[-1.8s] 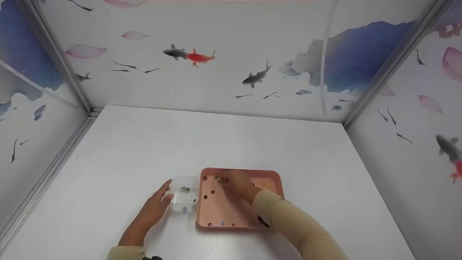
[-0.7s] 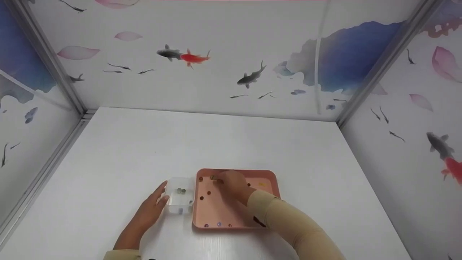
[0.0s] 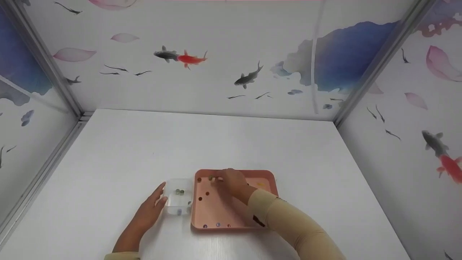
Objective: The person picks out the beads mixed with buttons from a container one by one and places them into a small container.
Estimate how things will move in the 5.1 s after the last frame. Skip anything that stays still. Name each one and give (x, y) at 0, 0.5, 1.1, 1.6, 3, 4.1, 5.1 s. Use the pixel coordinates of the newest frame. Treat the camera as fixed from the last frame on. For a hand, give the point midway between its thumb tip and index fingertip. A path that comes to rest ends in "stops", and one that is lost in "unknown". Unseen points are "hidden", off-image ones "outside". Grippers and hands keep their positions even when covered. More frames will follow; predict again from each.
yellow-green glass bead: (214, 180) (214, 176) (216, 171) (214, 172) (203, 173) (197, 173) (190, 174)
right hand: (218, 178) (217, 175) (217, 172) (214, 170) (204, 172) (200, 172) (191, 174)

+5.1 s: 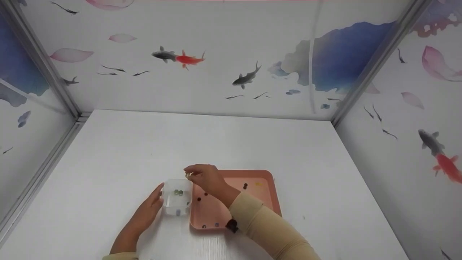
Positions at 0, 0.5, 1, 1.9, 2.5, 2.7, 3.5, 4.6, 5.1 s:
yellow-green glass bead: (188, 175) (183, 178) (180, 183) (177, 189) (176, 190) (176, 190) hidden hidden (189, 197)
right hand: (189, 174) (185, 177) (182, 182) (181, 188) (180, 189) (179, 189) (179, 187) (181, 182) (187, 179)

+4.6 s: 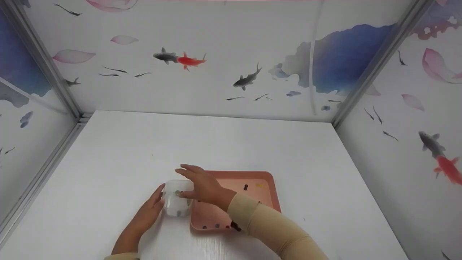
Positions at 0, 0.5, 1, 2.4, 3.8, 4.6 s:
right hand: (182, 183) (188, 180) (193, 178) (205, 178) (209, 180) (209, 180)

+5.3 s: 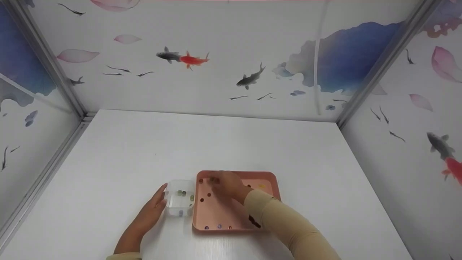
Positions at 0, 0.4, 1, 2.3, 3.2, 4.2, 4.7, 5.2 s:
dark green glass bead: (212, 180) (211, 180) (210, 180) (213, 180) (212, 171) (207, 169) (202, 171) (197, 175)
right hand: (213, 179) (213, 178) (213, 179) (215, 178) (213, 172) (209, 169) (203, 171) (200, 175)

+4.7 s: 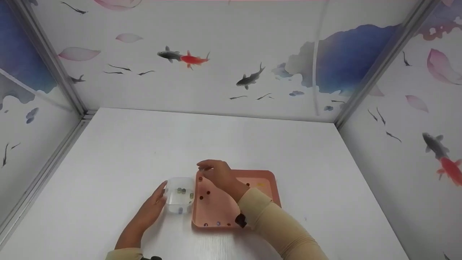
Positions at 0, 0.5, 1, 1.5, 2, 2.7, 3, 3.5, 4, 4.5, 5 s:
dark green glass bead: (201, 169) (197, 172) (193, 176) (189, 179) (184, 180) (180, 184) (180, 185) (179, 186) (178, 191) (176, 196) (175, 200)
right hand: (203, 169) (199, 173) (194, 176) (190, 178) (186, 180) (183, 183) (183, 185) (183, 186) (183, 185) (183, 181) (184, 181)

